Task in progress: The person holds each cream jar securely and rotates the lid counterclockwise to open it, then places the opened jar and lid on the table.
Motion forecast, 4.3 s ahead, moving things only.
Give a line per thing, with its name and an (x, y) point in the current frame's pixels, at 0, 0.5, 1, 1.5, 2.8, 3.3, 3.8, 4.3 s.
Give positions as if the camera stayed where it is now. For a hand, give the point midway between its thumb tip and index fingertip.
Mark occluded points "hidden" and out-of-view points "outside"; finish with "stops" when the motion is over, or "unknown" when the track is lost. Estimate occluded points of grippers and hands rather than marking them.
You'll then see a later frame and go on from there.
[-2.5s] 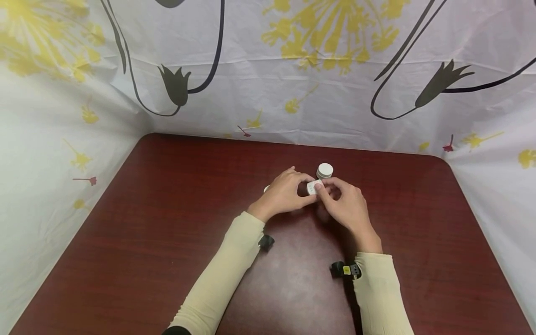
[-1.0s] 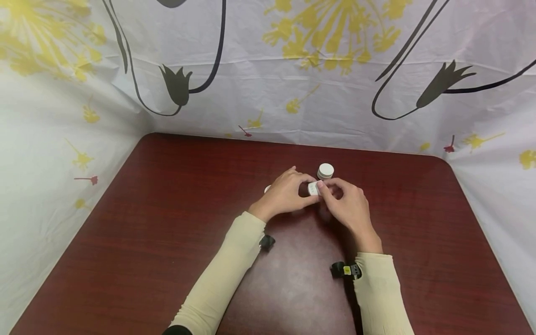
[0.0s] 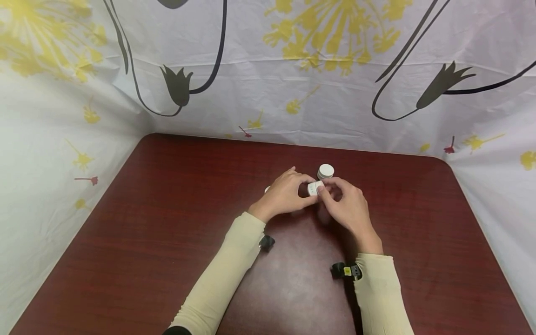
small white cream jar: (312, 189) (314, 190) (313, 190) (311, 190) (311, 190) (310, 189) (300, 186) (287, 191)
round white jar lid: (319, 187) (321, 189) (320, 189) (320, 188) (321, 188) (321, 187) (316, 183) (300, 192)
left hand: (321, 192) (324, 193) (323, 192) (321, 192) (322, 192) (319, 191) (310, 186) (296, 193)
right hand: (326, 183) (327, 184) (324, 185) (324, 183) (324, 182) (324, 182) (320, 182) (302, 193)

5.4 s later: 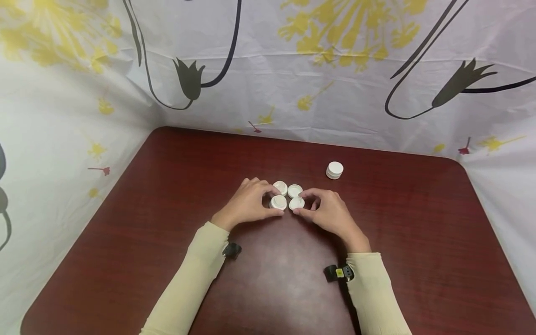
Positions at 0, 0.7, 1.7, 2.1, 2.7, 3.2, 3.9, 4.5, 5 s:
small white cream jar: (334, 174) (334, 174) (334, 174) (334, 174) (333, 173) (332, 175) (328, 176) (324, 179) (323, 182)
round white jar lid: (335, 167) (335, 167) (335, 167) (335, 167) (335, 167) (334, 169) (333, 172) (329, 176) (328, 179)
left hand: (287, 206) (283, 207) (301, 184) (314, 178) (323, 173) (325, 174) (325, 174) (330, 181) (331, 184)
right hand: (302, 205) (302, 209) (318, 188) (330, 171) (337, 167) (337, 170) (337, 171) (334, 176) (333, 179)

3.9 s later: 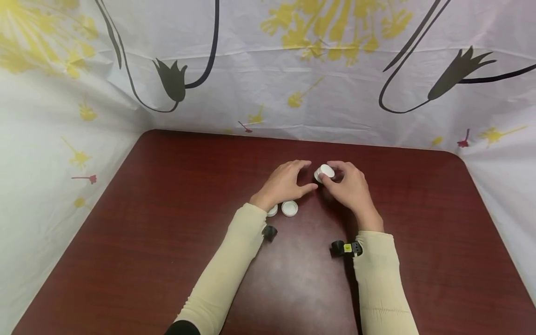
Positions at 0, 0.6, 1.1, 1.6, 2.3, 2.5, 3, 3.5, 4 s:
round white jar lid: (327, 171) (322, 176) stops
left hand: (319, 174) (323, 181) stops

